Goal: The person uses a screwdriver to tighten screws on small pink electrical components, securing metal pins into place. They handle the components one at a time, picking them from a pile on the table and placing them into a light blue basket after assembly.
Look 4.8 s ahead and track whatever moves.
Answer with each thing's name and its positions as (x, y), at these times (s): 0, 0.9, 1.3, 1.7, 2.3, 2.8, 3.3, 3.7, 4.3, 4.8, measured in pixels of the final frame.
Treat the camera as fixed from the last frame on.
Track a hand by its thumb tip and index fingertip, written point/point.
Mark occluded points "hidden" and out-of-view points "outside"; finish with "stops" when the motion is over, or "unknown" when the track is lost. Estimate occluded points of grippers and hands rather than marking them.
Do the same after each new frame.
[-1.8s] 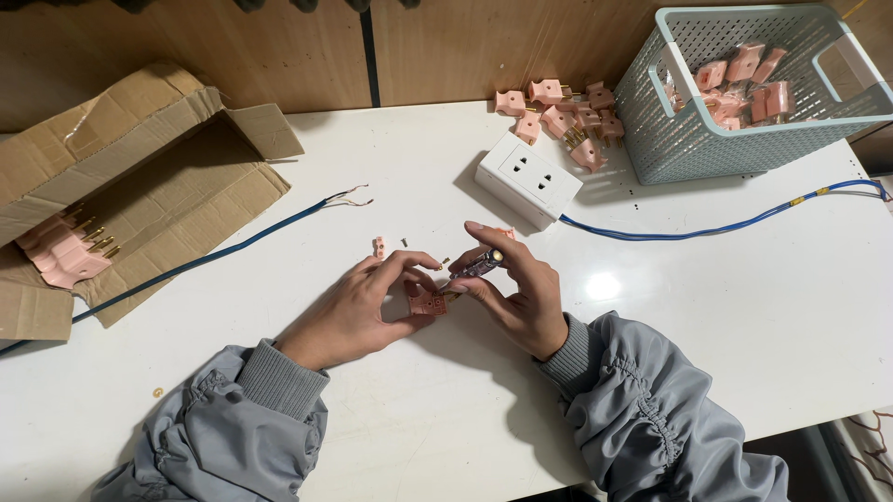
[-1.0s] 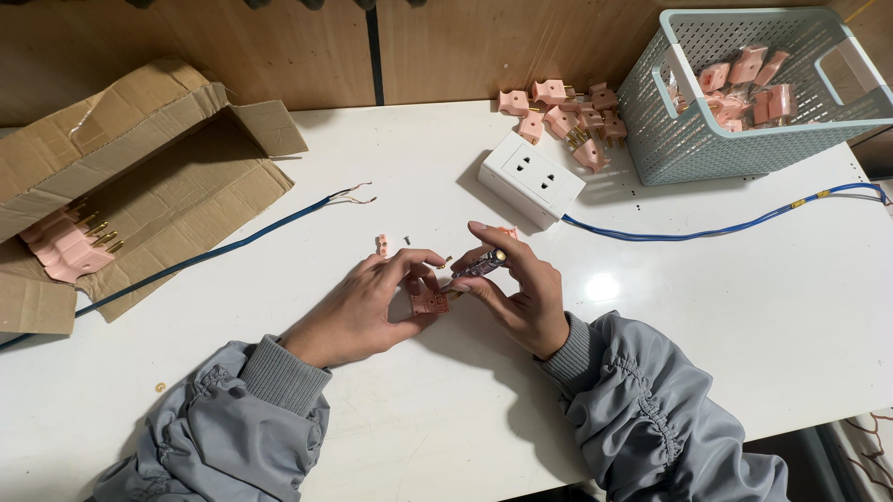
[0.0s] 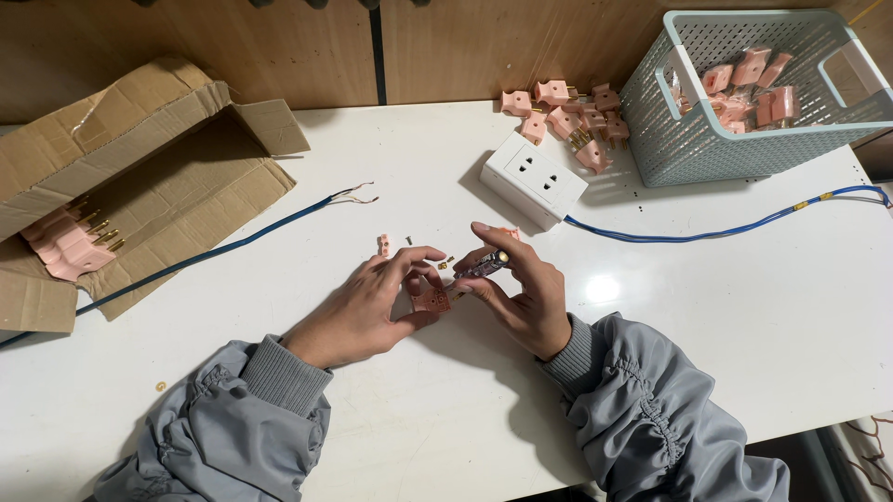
right hand: (464, 282)/(479, 223) (467, 280)/(484, 222) (489, 267)/(485, 218) (479, 265)/(492, 225) (478, 269)/(497, 234) (482, 266)/(500, 229) (479, 267)/(498, 228) (479, 266)/(498, 229) (479, 270)/(495, 233) (478, 273)/(493, 236)

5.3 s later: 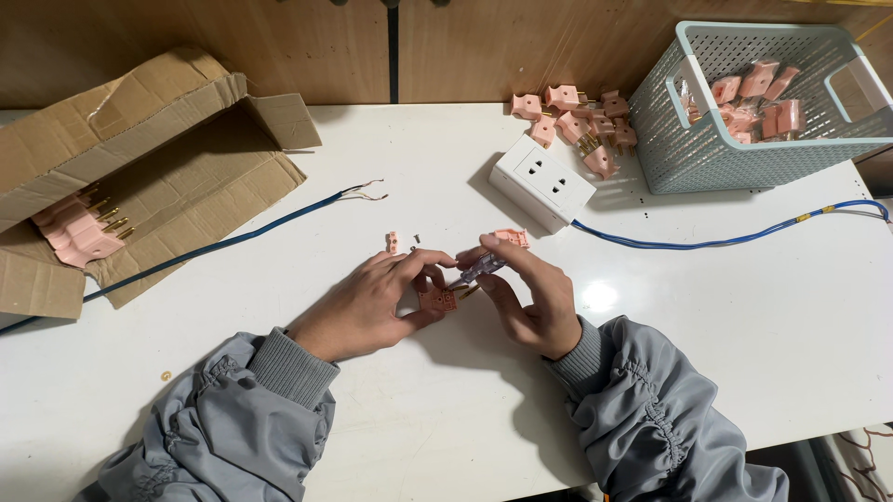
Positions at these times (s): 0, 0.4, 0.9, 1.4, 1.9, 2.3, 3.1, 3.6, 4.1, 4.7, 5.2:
clear-handled tester screwdriver: (477, 269) (470, 276) (461, 270) (452, 275) (451, 275) (452, 277) stops
right hand: (480, 277)/(484, 233) (466, 290)/(463, 250) (465, 272)/(472, 234) (477, 272)/(462, 246) (462, 279)/(460, 246) (476, 276)/(452, 252) (472, 276)/(467, 249) (482, 277)/(460, 246) (473, 279)/(465, 248) stops

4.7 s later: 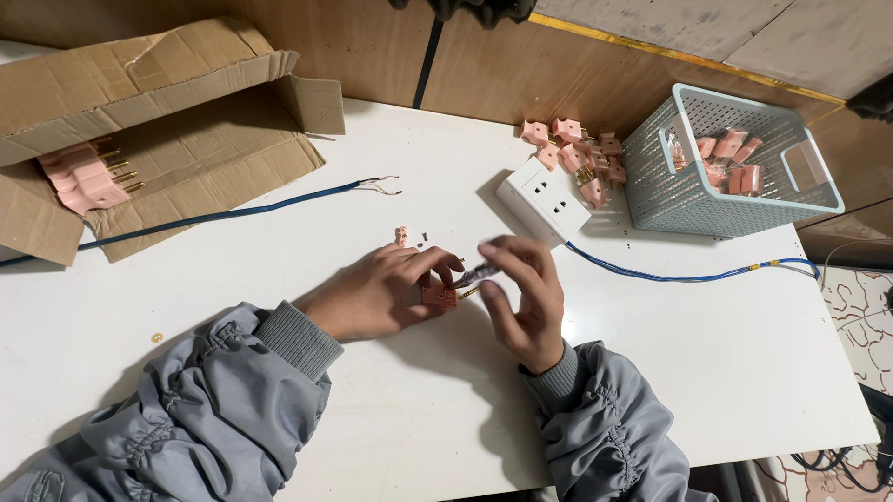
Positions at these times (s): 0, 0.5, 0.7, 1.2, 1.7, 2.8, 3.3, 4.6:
clear-handled tester screwdriver: (477, 273) (477, 274) (477, 273) (481, 275) (531, 248) hidden (499, 267) (511, 217)
left hand: (447, 314)/(462, 269) (446, 315)/(463, 267) (446, 314)/(462, 266) (450, 319)/(466, 267) (447, 312)/(469, 260) (446, 309)/(469, 261) (440, 310)/(454, 254) (447, 285)/(446, 235)
right hand: (488, 279)/(485, 246) (483, 276)/(485, 251) (492, 273)/(481, 249) (488, 275)/(487, 249) (510, 263)/(495, 255) (497, 260)/(487, 233) (476, 272)/(472, 253) (525, 235)/(538, 201)

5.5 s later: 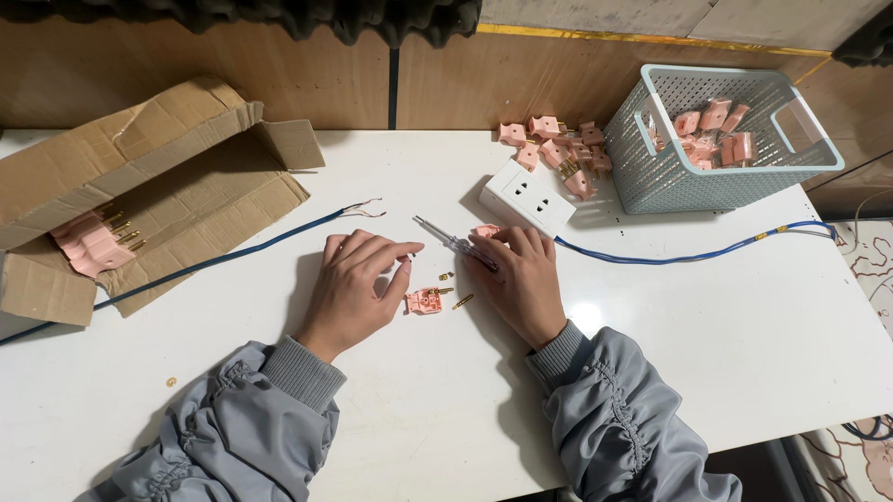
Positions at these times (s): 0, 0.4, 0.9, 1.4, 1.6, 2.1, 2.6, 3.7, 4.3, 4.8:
small brass terminal clamp: (444, 276) (442, 274) (440, 272) (438, 269) (425, 261) (441, 277) (445, 286) hidden hidden hidden
left hand: (409, 265)/(420, 249) (413, 272)/(424, 256) (422, 273)/(428, 259) (430, 275)/(436, 274) (424, 270)/(423, 268) (431, 285)/(438, 278) (438, 292)/(448, 272) (425, 313)/(431, 293) (422, 313)/(425, 293) (423, 315)/(424, 292)
right hand: (469, 258)/(472, 241) (445, 278)/(445, 269) (445, 276)/(443, 268) (448, 277)/(437, 268) (454, 279)/(447, 268) (475, 295)/(472, 288) (467, 290)/(459, 284) (446, 308)/(439, 303) (449, 307)/(443, 308) (478, 275)/(468, 261)

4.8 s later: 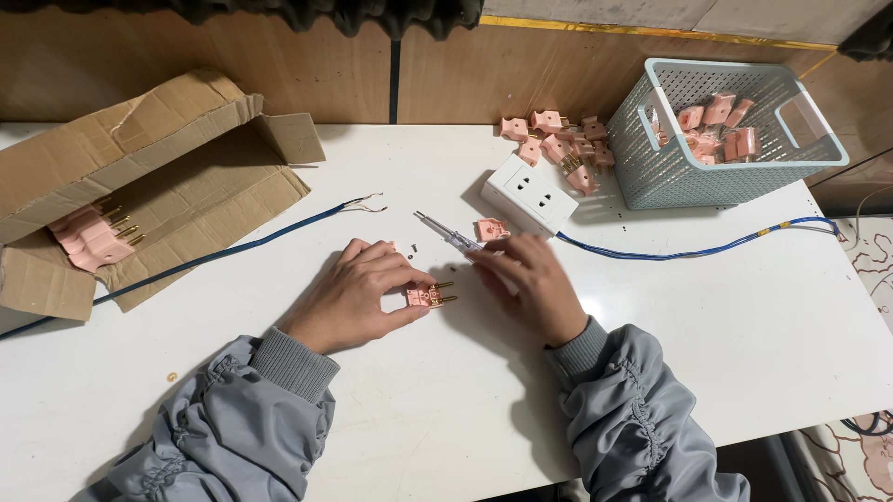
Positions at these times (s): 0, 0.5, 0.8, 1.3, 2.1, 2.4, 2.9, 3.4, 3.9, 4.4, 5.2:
tiny terminal screw: (452, 269) (452, 269) (452, 269) (452, 269) hidden hidden (427, 263) (434, 263) (435, 293) (431, 296) (427, 300)
left hand: (425, 311)/(425, 288) (427, 316)/(426, 281) (428, 306)/(426, 278) (417, 272)/(415, 263) (415, 269)/(415, 262) (414, 264)/(418, 259) (426, 275)/(432, 269) (430, 281)/(430, 253) (415, 314)/(419, 267) stops
right hand: (480, 270)/(470, 257) (457, 270)/(452, 261) (455, 271)/(457, 264) (476, 258)/(472, 251) (452, 270)/(455, 261) (447, 266)/(453, 263) (435, 262)/(430, 262) (436, 263)/(431, 255) (436, 299)/(434, 295) (432, 302)/(428, 297) (429, 304)/(427, 296)

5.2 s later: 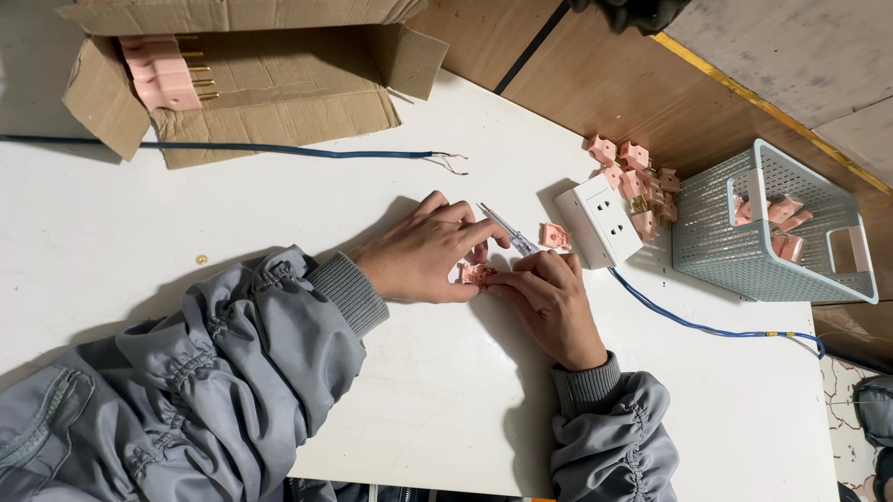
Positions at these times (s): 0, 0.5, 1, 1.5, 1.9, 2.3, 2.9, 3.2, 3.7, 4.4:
clear-handled tester screwdriver: (519, 240) (519, 240) (519, 240) (519, 240) (519, 240) (519, 240) (519, 240) (519, 240) (519, 243) (566, 221)
left hand: (472, 290)/(500, 249) (468, 287)/(500, 248) (470, 289)/(500, 248) (471, 293)/(497, 251) (472, 292)/(498, 251) (472, 292)/(500, 249) (471, 288)/(501, 247) (472, 290)/(502, 249) (475, 293)/(500, 252) (497, 291)/(493, 280)
right hand: (492, 286)/(492, 278) (493, 284)/(491, 276) (487, 290)/(490, 278) (489, 288)/(486, 283) (488, 290)/(490, 281) (489, 293)/(489, 283) (488, 289)/(489, 279) (487, 289)/(496, 279) (518, 264)/(526, 246) (579, 240)/(584, 220)

